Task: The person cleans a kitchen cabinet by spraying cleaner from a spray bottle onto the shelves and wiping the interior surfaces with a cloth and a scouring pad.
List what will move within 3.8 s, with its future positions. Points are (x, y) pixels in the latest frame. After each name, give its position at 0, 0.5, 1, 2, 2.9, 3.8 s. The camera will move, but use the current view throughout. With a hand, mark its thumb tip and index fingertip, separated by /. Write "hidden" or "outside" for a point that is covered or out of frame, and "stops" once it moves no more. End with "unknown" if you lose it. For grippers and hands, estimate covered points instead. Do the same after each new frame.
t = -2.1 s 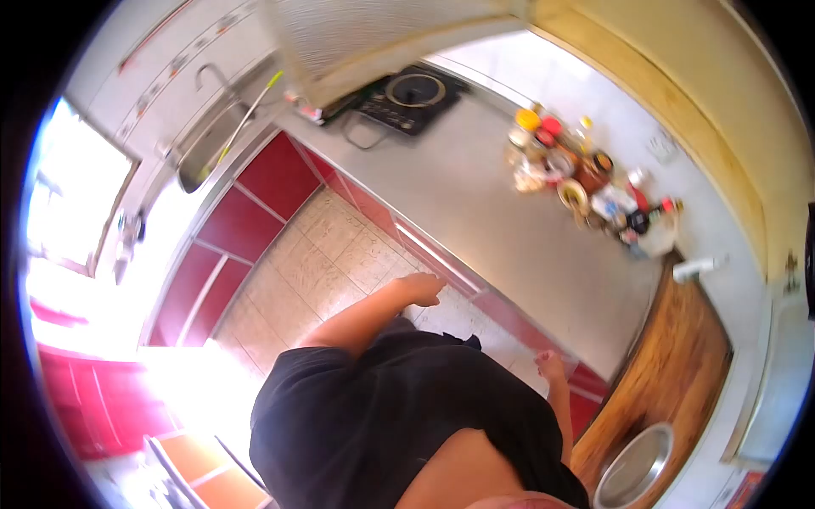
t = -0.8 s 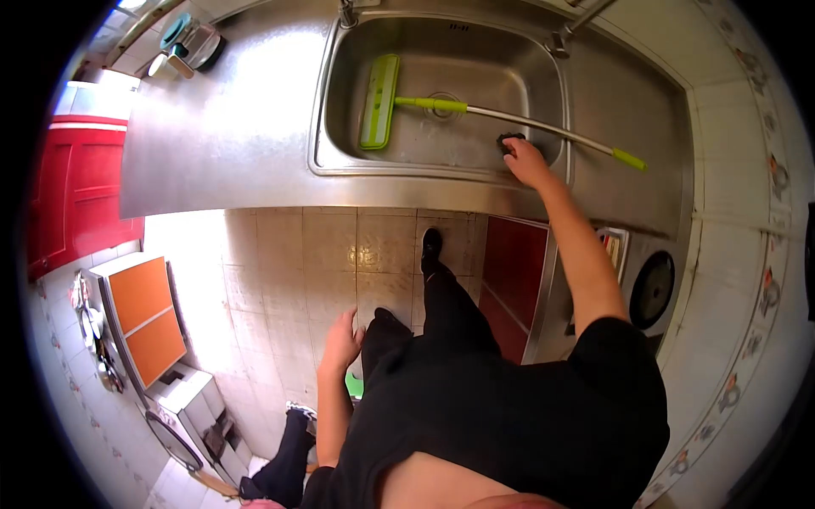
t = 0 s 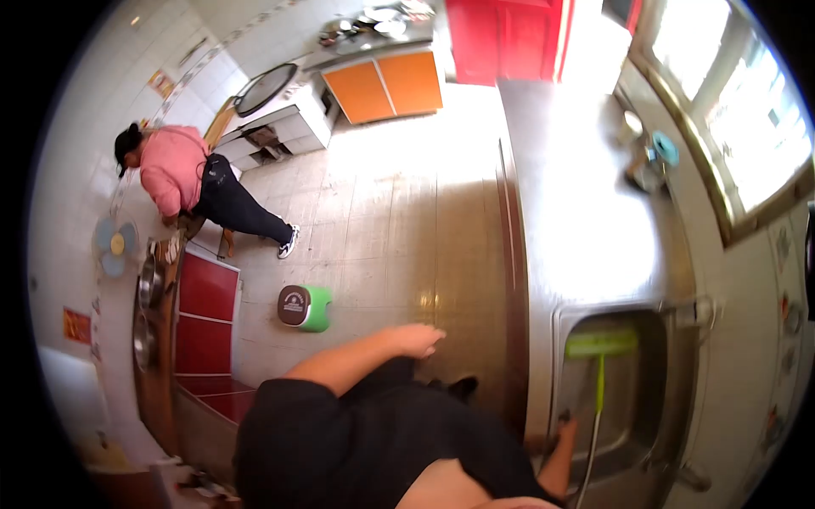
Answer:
steel wool scouring pad: (563, 419) (455, 339) (325, 226) (354, 125) (353, 79) (267, 170)
beige cleaning cloth: hidden (294, 90) (294, 90) (294, 90) (304, 111) (265, 230)
left hand: (429, 353)/(439, 338) (324, 329)/(328, 312) (267, 286)/(269, 275) (282, 118)/(275, 114) (301, 107)/(302, 108) (255, 221)/(255, 227)
right hand: (569, 422)/(574, 416) (590, 382)/(602, 379) (315, 220)/(315, 214) (345, 120)/(351, 119) (345, 78)/(348, 78) (257, 167)/(262, 171)

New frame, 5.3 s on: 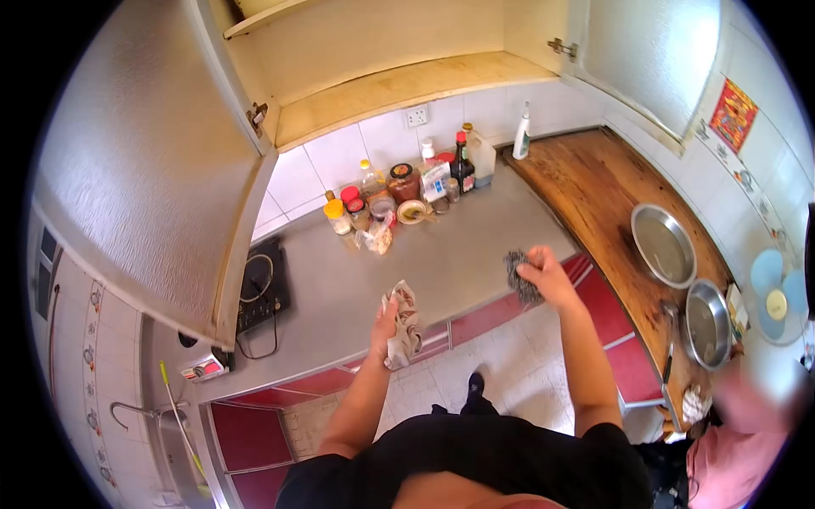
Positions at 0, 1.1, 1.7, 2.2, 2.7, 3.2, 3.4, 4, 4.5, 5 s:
steel wool scouring pad: (521, 276) (401, 90) (413, 83) (421, 79) stops
beige cleaning cloth: (402, 326) (420, 252) (421, 253) (423, 253) (423, 251) (420, 252) (418, 255) (418, 257) (420, 267) (422, 306)
left hand: (394, 300)/(404, 298) (416, 273)/(409, 265) (416, 274)/(409, 264) (418, 275)/(412, 261) (421, 273)/(415, 256) (417, 276)/(412, 257) (415, 276)/(409, 257) (412, 275)/(408, 260) (412, 264)/(411, 255) (509, 426)/(518, 422)
right hand: (520, 267)/(527, 258) (402, 84)/(397, 83) (411, 70)/(412, 67) (426, 60)/(427, 60) (456, 71)/(461, 76) (531, 279)/(529, 267) (551, 320)/(553, 323) (544, 326)/(548, 329) (456, 480)/(453, 484) outside

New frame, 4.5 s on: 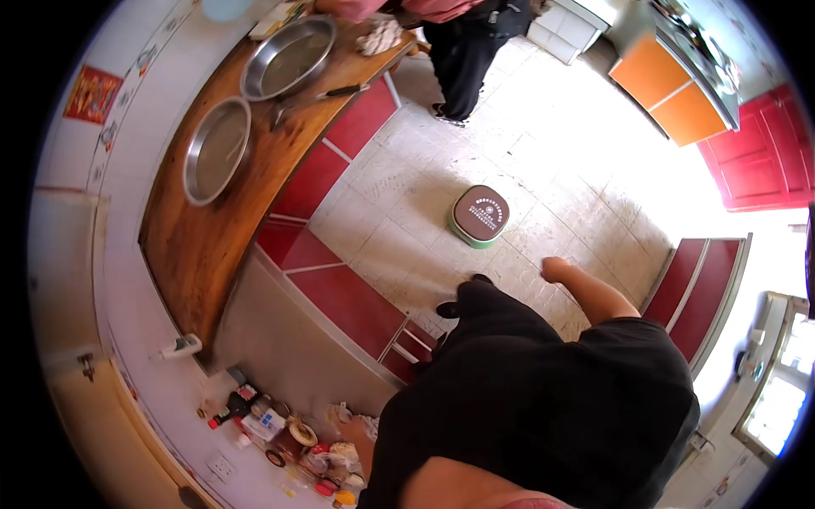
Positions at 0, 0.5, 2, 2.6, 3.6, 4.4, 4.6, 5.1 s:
beige cleaning cloth: (344, 419) (377, 426) hidden hidden hidden hidden hidden hidden
left hand: (346, 421)/(338, 425) (461, 258)/(453, 249) (709, 145)/(706, 145) (754, 180)/(753, 180) (775, 228)/(774, 229) (775, 236)/(774, 238) stops
right hand: (541, 274)/(546, 273) (620, 270)/(618, 270) (750, 212)/(749, 213) (767, 236)/(766, 235) (779, 266)/(778, 266) (771, 272)/(770, 271) stops

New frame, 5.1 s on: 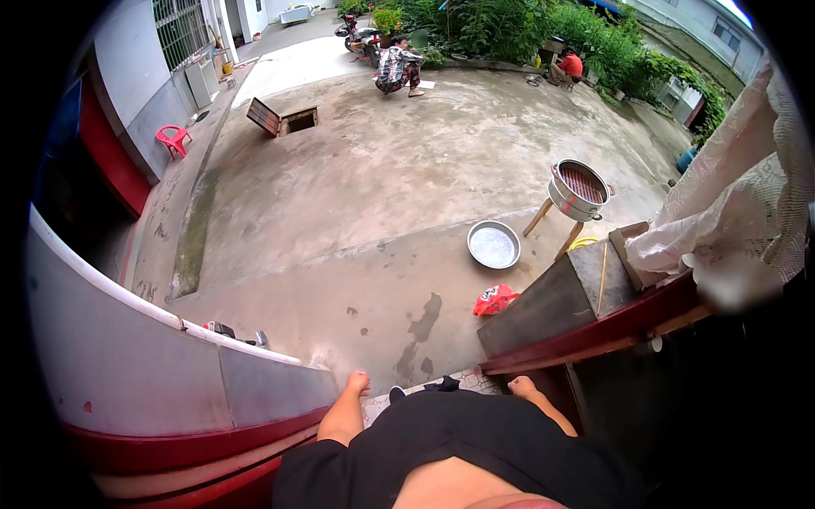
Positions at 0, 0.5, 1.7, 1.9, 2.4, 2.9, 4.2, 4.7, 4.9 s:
left hand: (367, 378)/(368, 374) (373, 370)/(375, 368) (365, 369)/(368, 368) (361, 368)/(363, 367) (360, 370)/(363, 370) (387, 371)/(386, 362) (408, 407)/(407, 395) (441, 394)/(445, 389) (450, 393)/(452, 389)
right hand: (508, 385)/(511, 391) (541, 402)/(540, 416) (553, 452)/(555, 457) (548, 425)/(549, 429) (540, 437)/(539, 438) (529, 487)/(529, 486) (537, 491)/(540, 484) (518, 508)/outside (550, 508)/outside

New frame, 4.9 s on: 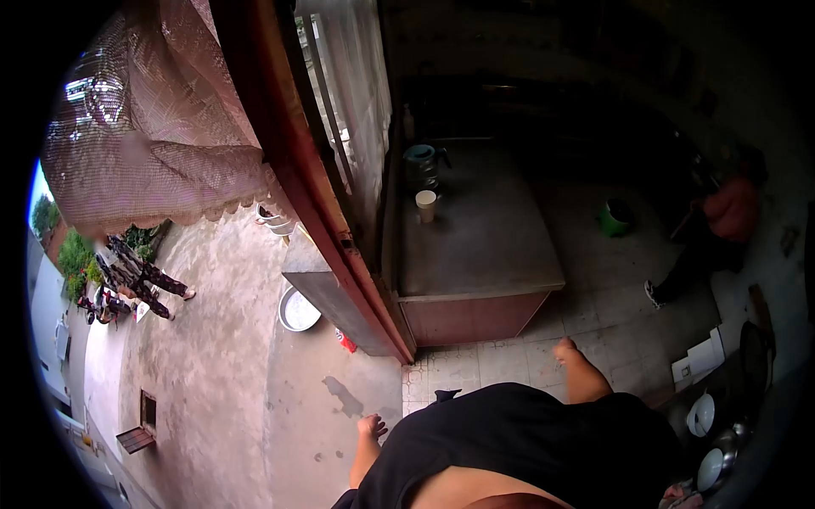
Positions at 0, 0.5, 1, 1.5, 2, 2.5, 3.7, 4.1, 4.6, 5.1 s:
left hand: (379, 420)/(378, 415) (380, 437)/(378, 432) (376, 435)/(374, 431) (373, 447)/(371, 443) (409, 393)/(410, 391) (594, 298)/(591, 296) (587, 201)/(587, 201) (583, 178)/(582, 179) (596, 130)/(595, 131) (615, 126)/(613, 128)
right hand: (556, 349)/(559, 348) (616, 183)/(629, 152) (647, 204)/(663, 188) (678, 195)/(687, 196) (680, 224)/(691, 206) (682, 244)/(695, 235) (670, 220)/(673, 225) (648, 169)/(650, 175) (646, 179)/(646, 184) (647, 150)/(648, 156)

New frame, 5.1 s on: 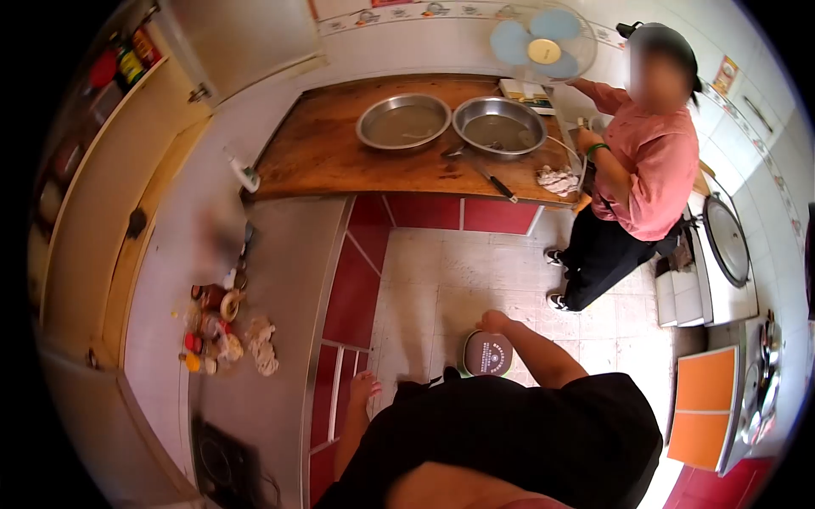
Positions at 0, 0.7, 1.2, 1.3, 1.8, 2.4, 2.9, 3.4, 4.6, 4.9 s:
left hand: (372, 374)/(372, 372) (406, 268)/(407, 264) (521, 265)/(541, 301) (511, 269)/(526, 298) (445, 256)/(446, 259) (433, 260)/(440, 262) (433, 261)/(439, 262) (428, 258)/(431, 260) (418, 255)/(426, 260) (417, 262)/(426, 268)
right hand: (476, 327)/(484, 325) (553, 407)/(549, 406) outside outside (557, 443)/(553, 441) (505, 418)/(500, 419) (500, 414)/(498, 415) (500, 406)/(499, 408) (495, 400)/(496, 400) (494, 397)/(495, 399)

